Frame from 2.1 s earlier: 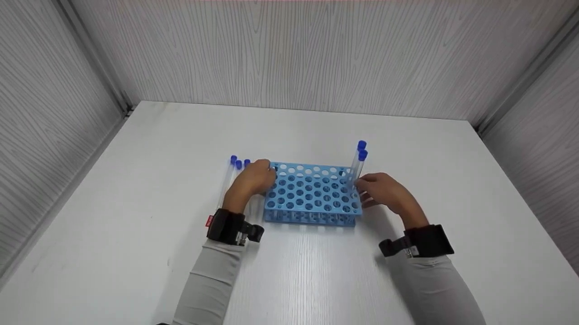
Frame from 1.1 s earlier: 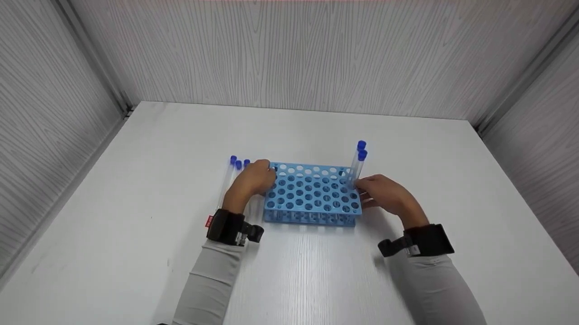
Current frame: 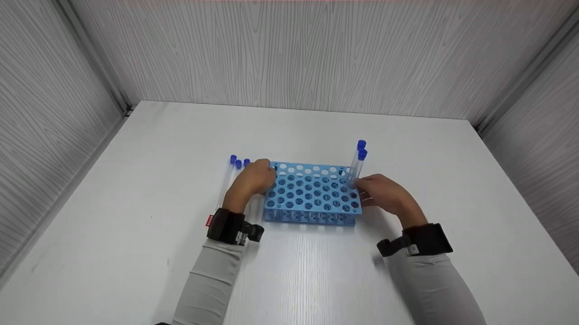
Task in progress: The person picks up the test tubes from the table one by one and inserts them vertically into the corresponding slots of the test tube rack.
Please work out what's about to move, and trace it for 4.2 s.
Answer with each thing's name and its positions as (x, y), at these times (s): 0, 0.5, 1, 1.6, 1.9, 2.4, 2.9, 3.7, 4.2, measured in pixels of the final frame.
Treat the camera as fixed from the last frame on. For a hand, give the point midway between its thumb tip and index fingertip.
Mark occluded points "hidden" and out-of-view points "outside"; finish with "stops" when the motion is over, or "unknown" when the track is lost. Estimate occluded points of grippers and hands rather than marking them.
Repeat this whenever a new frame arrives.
left hand: (268, 163) (268, 163) (268, 163) (267, 161) (263, 155) (247, 148) (231, 148) (222, 159) (224, 165)

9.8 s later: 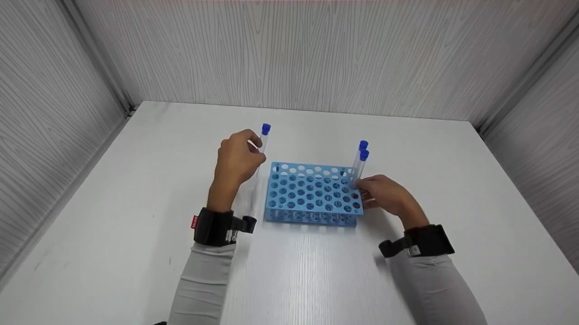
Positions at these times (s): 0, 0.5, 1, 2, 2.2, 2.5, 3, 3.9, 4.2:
clear test tube with blue cap: (261, 153) (264, 150) (271, 148) (282, 149) (283, 151) (285, 153) (285, 157) (285, 164) (285, 166)
left hand: (258, 146) (261, 142) (267, 139) (278, 140) (278, 141) (279, 144) (280, 149) (280, 158) (280, 160)

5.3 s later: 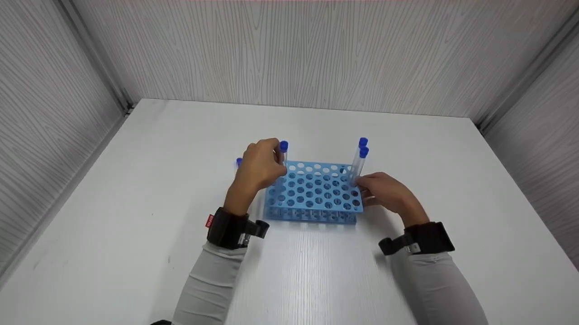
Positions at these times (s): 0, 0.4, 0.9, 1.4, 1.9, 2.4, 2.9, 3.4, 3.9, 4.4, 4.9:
left hand: (278, 160) (279, 160) (279, 160) (281, 161) (281, 161) (279, 163) (276, 163) (274, 160) (269, 153) (257, 145) (247, 147)

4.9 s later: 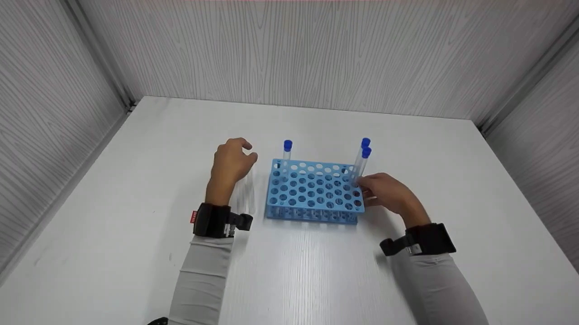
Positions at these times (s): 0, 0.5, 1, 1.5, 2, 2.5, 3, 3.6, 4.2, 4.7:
left hand: (249, 146) (243, 153) (240, 159) (239, 162) (238, 163) stops

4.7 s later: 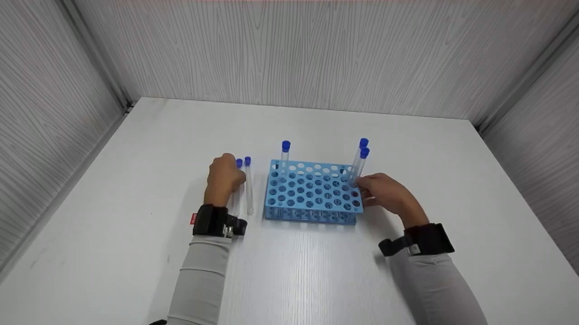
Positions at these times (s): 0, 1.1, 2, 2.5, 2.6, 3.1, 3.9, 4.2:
clear test tube with blue cap: (238, 189) (236, 180) (242, 174) (246, 171) (247, 170) (249, 168) (248, 165) (250, 162)
left hand: (235, 168) (237, 165) (242, 158) (244, 154) (245, 154) (246, 151) (246, 146) (247, 145)

